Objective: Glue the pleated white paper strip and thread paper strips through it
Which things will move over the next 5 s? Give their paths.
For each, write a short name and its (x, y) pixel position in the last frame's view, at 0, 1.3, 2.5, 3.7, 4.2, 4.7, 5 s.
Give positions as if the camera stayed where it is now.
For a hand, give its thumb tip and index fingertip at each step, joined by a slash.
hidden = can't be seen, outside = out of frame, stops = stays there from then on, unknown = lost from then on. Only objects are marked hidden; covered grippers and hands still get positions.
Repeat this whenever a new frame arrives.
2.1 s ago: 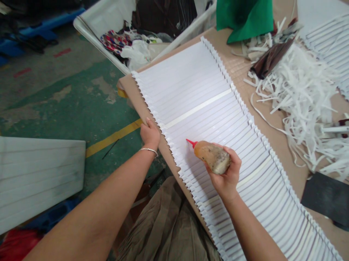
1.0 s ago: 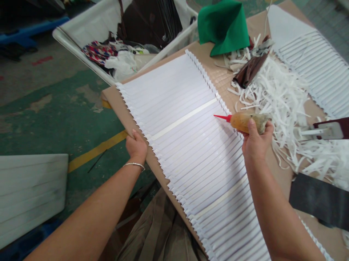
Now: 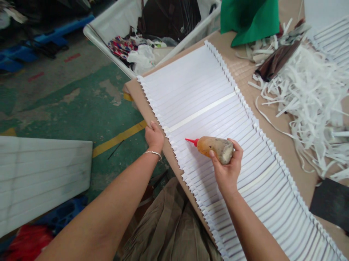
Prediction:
amber glue bottle with red nozzle: (213, 149) (276, 127) (270, 106) (208, 138) (239, 127) (252, 116) (274, 105)
left hand: (152, 123)/(156, 128) (135, 93)/(135, 98) stops
right hand: (210, 153)/(228, 141) (292, 124)/(291, 123) (278, 101)/(284, 103) (207, 141)/(224, 131) (236, 130)/(260, 122) (255, 114)/(261, 114) (288, 101)/(282, 104)

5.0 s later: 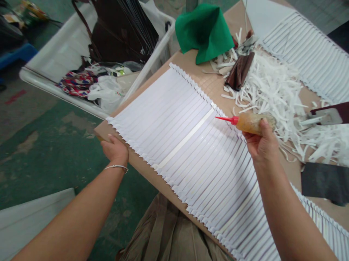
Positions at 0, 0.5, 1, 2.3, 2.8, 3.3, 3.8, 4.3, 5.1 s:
amber glue bottle with red nozzle: (252, 123) (246, 115) (235, 129) (202, 176) (245, 117) (238, 119) (223, 136) (201, 158) (239, 129)
right hand: (263, 120)/(258, 119) (254, 110)/(257, 112) (241, 125)/(248, 124) (194, 187)/(216, 169) (252, 112)/(257, 113) (245, 115)/(251, 115) (227, 134)/(236, 131) (201, 160)/(216, 149) (240, 130)/(254, 124)

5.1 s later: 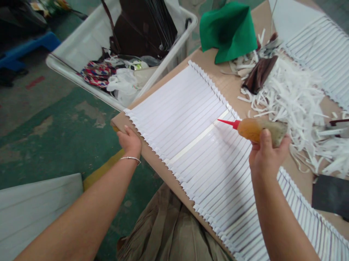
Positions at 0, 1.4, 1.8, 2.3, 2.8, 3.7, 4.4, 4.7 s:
amber glue bottle with red nozzle: (259, 132) hidden (209, 153) (205, 165) (255, 110) (225, 130) (193, 158) (227, 140)

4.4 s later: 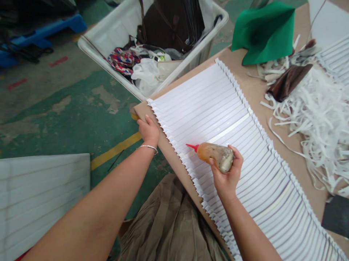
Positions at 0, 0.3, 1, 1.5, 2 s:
amber glue bottle with red nozzle: (214, 155) (255, 142) (273, 111) (253, 123) (226, 139)
right hand: (210, 160)/(230, 147) (245, 147)/(281, 137) (284, 106)/(289, 111) (259, 122)/(269, 120) (227, 141)/(242, 134)

